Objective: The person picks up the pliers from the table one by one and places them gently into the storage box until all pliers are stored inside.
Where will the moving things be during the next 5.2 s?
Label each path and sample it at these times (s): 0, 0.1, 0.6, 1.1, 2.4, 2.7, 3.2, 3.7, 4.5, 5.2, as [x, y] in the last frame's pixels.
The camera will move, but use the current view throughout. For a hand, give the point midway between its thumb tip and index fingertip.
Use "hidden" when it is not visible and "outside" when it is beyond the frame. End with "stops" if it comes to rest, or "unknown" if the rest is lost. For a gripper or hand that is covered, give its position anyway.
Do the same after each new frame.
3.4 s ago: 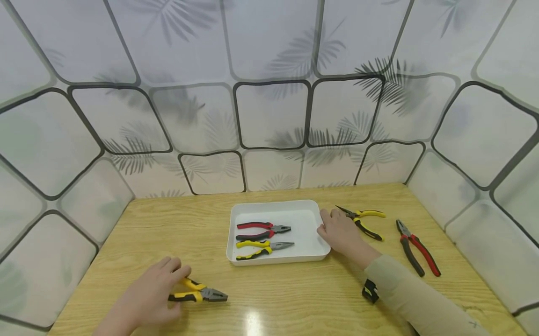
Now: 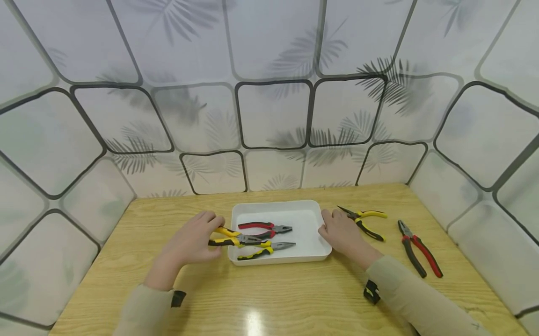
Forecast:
yellow and black combination pliers: [235, 240] [237, 239] [245, 237] [252, 236] [265, 227] [267, 225] [269, 224] stops
left hand: [220, 237] [223, 236] [232, 234] [237, 235] [251, 226] [255, 223] [260, 222] [262, 222] [265, 218] [265, 216]

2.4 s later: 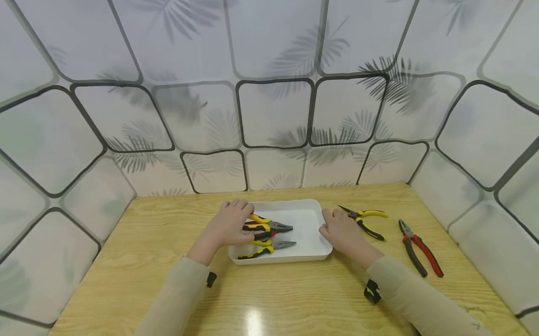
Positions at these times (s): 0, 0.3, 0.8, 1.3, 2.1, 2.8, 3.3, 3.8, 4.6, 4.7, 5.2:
left hand: [251, 225] [256, 223] [261, 221] [262, 221] [266, 217] [266, 215] [262, 213] [256, 211] [243, 211] [242, 211] [236, 213]

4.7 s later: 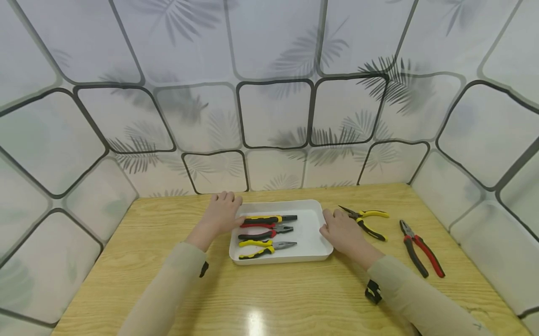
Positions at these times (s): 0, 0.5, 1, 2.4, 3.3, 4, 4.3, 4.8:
left hand: [243, 211] [236, 213] [232, 219] [234, 227] stops
right hand: [325, 224] [325, 224] [325, 224] [325, 224] [326, 223] [324, 217] [326, 213] [334, 211]

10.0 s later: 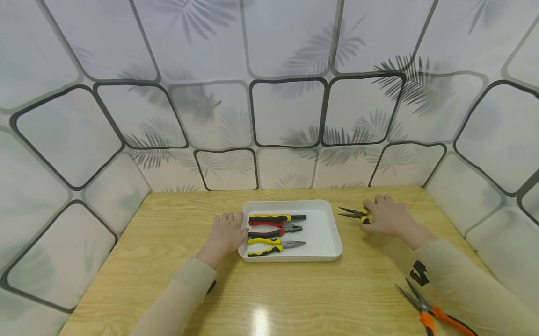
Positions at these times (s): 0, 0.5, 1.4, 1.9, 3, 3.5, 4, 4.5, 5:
yellow and black needle-nose pliers with open jaws: [365, 217] [363, 215] [350, 214] [343, 217] [328, 225] [322, 231] [316, 236] [312, 239] [308, 240]
right hand: [362, 218] [359, 218] [348, 217] [341, 220] [330, 229] [325, 234] [319, 240] [314, 242] [312, 243]

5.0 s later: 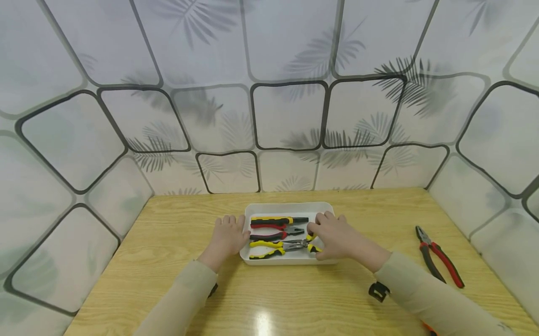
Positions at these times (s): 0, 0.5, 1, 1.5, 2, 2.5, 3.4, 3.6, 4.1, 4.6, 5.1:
right hand: [314, 246] [309, 244] [309, 244] [307, 242] [308, 240] [313, 239] [324, 237] [327, 237] [334, 235] [340, 231] [348, 230]

